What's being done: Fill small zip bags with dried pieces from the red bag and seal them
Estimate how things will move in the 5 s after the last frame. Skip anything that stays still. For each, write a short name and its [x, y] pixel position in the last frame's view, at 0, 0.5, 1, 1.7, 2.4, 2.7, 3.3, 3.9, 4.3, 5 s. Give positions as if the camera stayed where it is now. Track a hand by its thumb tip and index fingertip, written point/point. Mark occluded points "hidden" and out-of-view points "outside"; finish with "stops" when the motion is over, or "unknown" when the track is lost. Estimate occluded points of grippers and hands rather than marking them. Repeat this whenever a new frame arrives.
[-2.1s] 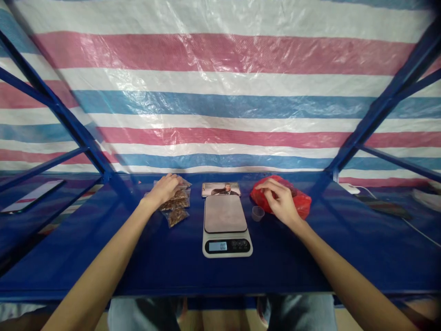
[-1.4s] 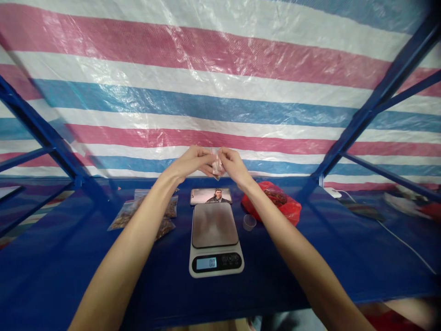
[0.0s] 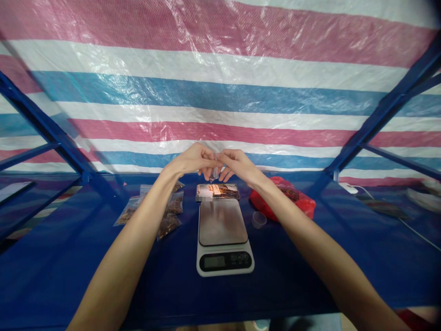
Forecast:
small clear zip bag: [216, 170] [220, 171] [218, 172] [222, 179] [225, 194] [226, 187] [230, 183] [293, 190] [285, 189] [300, 195]
left hand: [226, 167]/[216, 173] [226, 164]/[225, 171] [219, 166]/[214, 174] [224, 173]/[217, 184] [218, 195]/[214, 202] [213, 191]/[212, 196] [206, 174]/[212, 192] [167, 180]/[174, 197] [167, 183]/[173, 200] [169, 186]/[174, 203]
right hand: [212, 154]/[216, 165] [218, 159]/[223, 165] [218, 163]/[221, 168] [222, 178]/[225, 166] [230, 193]/[228, 177] [232, 191]/[231, 179] [234, 171]/[230, 182] [302, 168]/[304, 179] [279, 175]/[283, 178] [312, 193]/[302, 188]

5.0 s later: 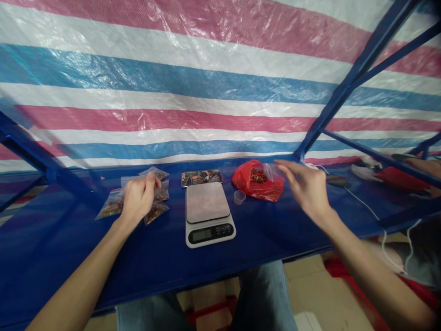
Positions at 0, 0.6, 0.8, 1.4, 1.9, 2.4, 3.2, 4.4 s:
small clear zip bag: [271, 172] [248, 210] [246, 215] stops
small clear zip bag: hidden hidden hidden hidden hidden [129, 179] [202, 150] [200, 157]
left hand: [153, 174]/[160, 190] [158, 176]/[162, 192] [141, 173]/[149, 188] [157, 207]/[159, 190] [144, 192]/[149, 191] [127, 171]/[135, 170] [203, 130]/[197, 149] [196, 157]/[190, 164]
right hand: [279, 169]/[272, 166] [244, 235]/[236, 209] [251, 227]/[240, 209] [264, 230]/[250, 213] [267, 211]/[253, 210] [249, 188]/[237, 189] [198, 134]/[205, 143] [206, 152]/[211, 149]

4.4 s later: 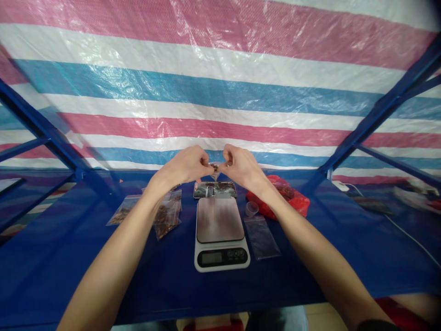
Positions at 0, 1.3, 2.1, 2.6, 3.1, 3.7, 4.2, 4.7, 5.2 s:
small clear zip bag: [216, 171] [284, 178] [287, 182] [284, 184] [288, 182] [289, 178] [264, 184] [281, 248] [265, 241]
left hand: [211, 171]/[205, 178] [195, 195]/[196, 203] [199, 198]/[202, 173] [200, 196]/[202, 169] [184, 189]/[190, 172] [191, 188]/[197, 179] [219, 201]/[221, 202] [198, 190]/[202, 193] [166, 181]/[170, 187]
right hand: [222, 165]/[228, 163] [292, 159]/[297, 172] [289, 166]/[294, 176] [285, 168]/[285, 172] [289, 165]/[292, 170] [304, 159]/[300, 171] [280, 173]/[278, 182] [292, 239]/[287, 237] [277, 247]/[270, 240]

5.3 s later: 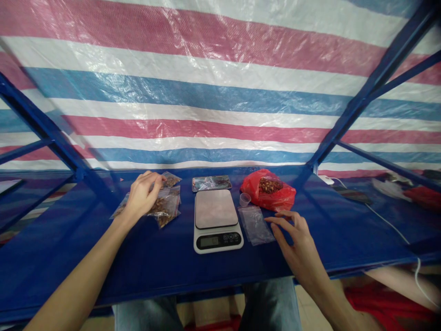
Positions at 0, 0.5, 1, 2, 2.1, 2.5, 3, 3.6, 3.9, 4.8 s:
small clear zip bag: [167, 201] [167, 201] [166, 191] [172, 173] [187, 164] [203, 151] [209, 154] [204, 154] [205, 157] [211, 151]
left hand: [162, 178]/[165, 184] [154, 192]/[164, 191] [175, 213]/[177, 200] [190, 166]/[183, 168] [202, 157]/[194, 158] [209, 150]/[204, 143] [219, 159]/[216, 167] [212, 162]/[212, 171] [206, 169]/[199, 176] [209, 162]/[201, 170]
right hand: [272, 224]/[264, 220] [252, 165]/[242, 163] [247, 178]/[236, 175] [207, 174]/[203, 173] [201, 163]/[202, 167] [207, 157]/[212, 158] [204, 152]/[211, 159] [204, 158]/[210, 164] [210, 164]/[210, 168] [210, 158]/[213, 151]

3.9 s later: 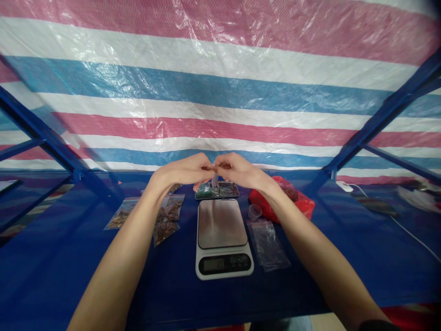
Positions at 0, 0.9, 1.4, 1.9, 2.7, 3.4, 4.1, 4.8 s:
small clear zip bag: [214, 178] [218, 167] [219, 157] [282, 162] [288, 185] [290, 187] [283, 196] [286, 191]
left hand: [212, 178]/[204, 187] [216, 169]/[206, 180] [207, 154]/[197, 167] [206, 146]/[195, 179] [163, 185]/[163, 192] [167, 186]/[168, 193] stops
right hand: [216, 172]/[217, 177] [217, 164]/[220, 156] [226, 136]/[213, 149] [283, 148]/[282, 165] [291, 168]/[296, 175] [285, 176]/[288, 178] [284, 191]/[285, 187] [288, 184]/[293, 188]

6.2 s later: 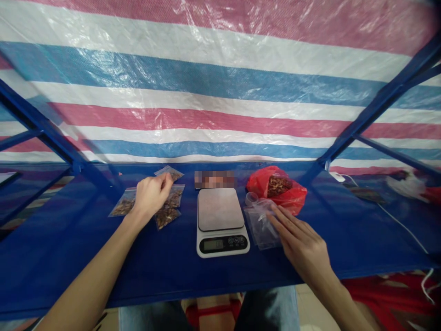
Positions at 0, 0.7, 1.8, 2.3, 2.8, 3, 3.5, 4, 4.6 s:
small clear zip bag: [262, 216] [266, 235] stops
small zip bag of dried pieces: [174, 197] [174, 197] [173, 198] [170, 194] [158, 177] [168, 181] [197, 200] [227, 148] [220, 154]
left hand: [169, 176]/[167, 186] [176, 200]/[176, 185] [175, 196]/[172, 197] [174, 189]/[178, 186] [169, 175]/[166, 170] [176, 177]/[170, 175] [204, 195]/[204, 191] [205, 127]/[201, 156] [223, 151]/[224, 155]
right hand: [282, 230]/[265, 217] [284, 176]/[272, 183] [252, 183]/[250, 192] [256, 180]/[254, 190] [252, 183]/[252, 193] [246, 185]/[239, 187] [211, 202]/[210, 198] [227, 145]/[234, 153] [217, 147]/[221, 152]

